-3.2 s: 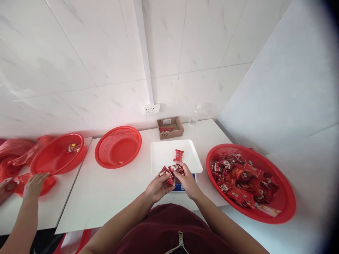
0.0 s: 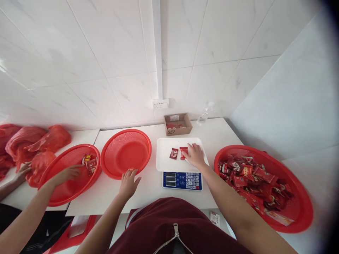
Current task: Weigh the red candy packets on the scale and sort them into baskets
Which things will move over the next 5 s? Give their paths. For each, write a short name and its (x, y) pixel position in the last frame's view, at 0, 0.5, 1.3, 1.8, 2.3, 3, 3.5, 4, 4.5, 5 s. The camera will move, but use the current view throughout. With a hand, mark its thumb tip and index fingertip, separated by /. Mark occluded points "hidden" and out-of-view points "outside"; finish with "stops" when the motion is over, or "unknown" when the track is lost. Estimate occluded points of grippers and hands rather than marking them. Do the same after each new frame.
red plastic basket: (126, 154) (128, 166) (129, 161) stops
bright red candy packet: (183, 152) (183, 152) (183, 154) (180, 156) (161, 158) (126, 161) stops
dark red candy packet: (174, 153) (174, 153) (180, 155) (180, 159) (163, 161) hidden hidden hidden hidden hidden
red and white candy packet: (198, 149) (198, 149) (198, 149) (198, 149) (198, 149) (190, 149) (142, 154) stops
red and white candy packet: (188, 159) (186, 158) (187, 158) (184, 161) (167, 163) hidden hidden hidden hidden hidden
dark red candy packet: hidden hidden hidden hidden hidden hidden hidden hidden (251, 176) (203, 169)
bright red candy packet: hidden hidden hidden hidden hidden hidden hidden hidden (257, 178) (205, 166)
left hand: (139, 177)/(138, 171) (157, 175)/(158, 173) (182, 158)/(180, 151) (187, 160)/(181, 153) (169, 160)/(162, 155) (139, 168)/(137, 164) (150, 181)/(150, 172) (151, 165)/(148, 157) (161, 165)/(157, 156) (185, 174)/(181, 164)
right hand: (183, 153)/(187, 145) (184, 163)/(184, 152) (189, 164)/(186, 153) (181, 163)/(179, 154) (165, 166)/(163, 155) (190, 155)/(186, 152) (163, 159)/(162, 147) unknown

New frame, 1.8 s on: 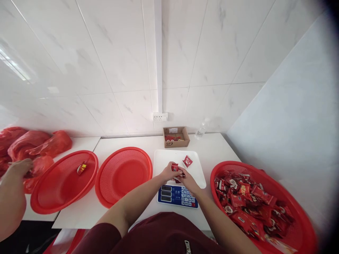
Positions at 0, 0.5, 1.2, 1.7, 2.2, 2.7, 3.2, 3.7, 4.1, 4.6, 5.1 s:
bright red candy packet: (175, 168) (157, 169) (121, 170) stops
dark red candy packet: (176, 172) (159, 173) hidden hidden hidden hidden hidden hidden hidden hidden hidden
red and white candy packet: (188, 161) (188, 161) (187, 162) (138, 164) stops
red and white candy packet: (179, 174) (162, 174) hidden hidden hidden hidden hidden hidden hidden hidden hidden
dark red candy packet: hidden hidden hidden hidden hidden (247, 196) (195, 184) (165, 176) (169, 154) stops
bright red candy packet: hidden hidden hidden hidden hidden (254, 198) (199, 181) (178, 183) (179, 168) stops
left hand: (183, 173)/(177, 166) (164, 172)/(158, 166) (135, 178)/(133, 174) (145, 193)/(146, 184) (147, 176)/(145, 168) (157, 176)/(154, 167) (179, 188)/(176, 177) (172, 174)/(169, 172) (169, 180)/(165, 174) (167, 188)/(164, 187) (167, 189)/(164, 187)
right hand: (177, 176)/(175, 167) (161, 178)/(159, 166) (186, 169)/(182, 165) (159, 170)/(159, 158) unknown

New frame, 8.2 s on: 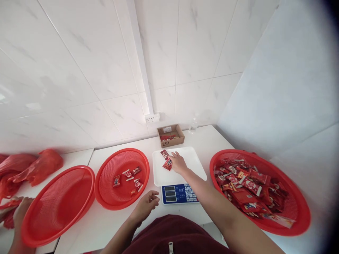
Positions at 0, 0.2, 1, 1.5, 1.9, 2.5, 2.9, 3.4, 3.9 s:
bright red candy packet: (168, 164) (169, 165) (171, 172) stops
large orange-red packet: hidden hidden hidden hidden (244, 187) (254, 184) (235, 178) (200, 199) (180, 197)
dark red and white candy packet: hidden hidden hidden hidden hidden hidden hidden (222, 193) (195, 174)
left hand: (160, 199)/(160, 195) (157, 199)/(156, 196) (175, 200)/(173, 197) (198, 200)/(193, 197) (212, 201)/(205, 198) (212, 196)/(205, 192) (220, 193)/(212, 190) (209, 191)/(202, 191) (185, 193)/(182, 191)
right hand: (171, 162)/(166, 156) (163, 164)/(161, 159) (239, 186)/(245, 182) (253, 189)/(252, 182) (248, 190)/(247, 178) (265, 183)/(257, 174) (251, 177)/(242, 170) (217, 185)/(210, 180) (196, 179)/(192, 172)

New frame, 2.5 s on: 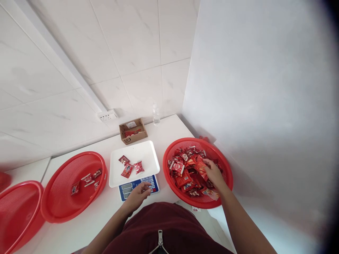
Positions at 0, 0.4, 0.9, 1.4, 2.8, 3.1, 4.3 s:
large orange-red packet: (202, 167) (183, 166) (148, 193) (130, 196) (136, 157) stops
dark red and white candy packet: hidden hidden (164, 185) (146, 170) (140, 169) stops
left hand: (152, 190)/(152, 186) (157, 188)/(156, 183) (146, 188)/(146, 187) (124, 195)/(128, 190) (133, 168)/(132, 157) (116, 180)/(116, 169) (94, 202)/(94, 191)
right hand: (204, 166)/(201, 159) (188, 166)/(184, 160) (158, 179)/(156, 174) (142, 176)/(143, 169) (148, 187)/(148, 180) (138, 180)/(135, 172) (171, 167)/(172, 161)

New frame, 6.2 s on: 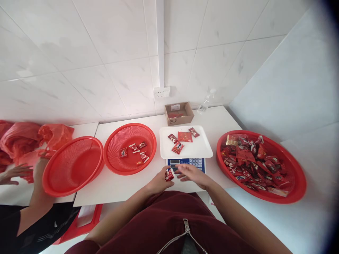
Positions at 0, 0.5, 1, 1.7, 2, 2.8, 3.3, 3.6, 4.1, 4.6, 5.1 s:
red plastic basket: (73, 165) (73, 165) (73, 165) (73, 165) (73, 165) (73, 165) (73, 165) (73, 165) (104, 131) (126, 138) (136, 156)
red and white candy packets: (169, 174) (191, 179) (241, 171) (245, 169) (246, 170) hidden hidden hidden hidden hidden hidden
left hand: (173, 184)/(171, 167) (187, 185)/(184, 175) (194, 196)/(190, 186) (195, 204)/(192, 192) (190, 199)/(187, 188) (169, 174)/(172, 167) (186, 159)/(186, 149) (171, 151)/(168, 142) (128, 139)/(120, 134) (141, 157)/(140, 150) (151, 174)/(151, 175)
right hand: (178, 165)/(176, 167) (195, 176)/(194, 176) (244, 169)/(245, 169) (249, 169)/(249, 167) (251, 171)/(252, 167) (198, 147)/(200, 141) (190, 142)/(191, 136) (185, 142)/(184, 136) (188, 150)/(189, 143) (181, 153)/(182, 144) (186, 148)/(185, 143)

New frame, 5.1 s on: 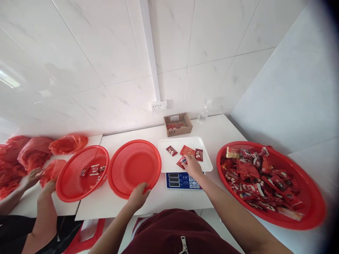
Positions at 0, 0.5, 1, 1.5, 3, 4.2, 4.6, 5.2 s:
red plastic basket: (135, 169) (134, 176) (132, 169) (132, 166) (132, 159) stops
dark red candy packet: (172, 150) (170, 150) (160, 153) (140, 166) stops
bright red candy packet: (182, 162) (134, 158) stops
large orange-red packet: (188, 152) (188, 152) (188, 152) (184, 152) (135, 170) stops
red and yellow candy packet: hidden hidden hidden hidden (246, 168) (179, 158) stops
small red and white candy packet: hidden hidden hidden hidden hidden (260, 182) (248, 171) (187, 152)
left hand: (148, 189)/(149, 190) (151, 199)/(154, 188) (140, 197)/(148, 189) (134, 194)/(142, 187) (159, 170)/(160, 162) (178, 171)/(173, 166) (170, 179)/(168, 177) (165, 182)/(165, 180)
right hand: (184, 162)/(183, 156) (169, 159)/(166, 151) (162, 155)/(159, 150) (184, 157)/(184, 151) (252, 174)/(249, 167) (256, 183)/(256, 176) (232, 168)/(234, 163) (194, 153)/(199, 144)

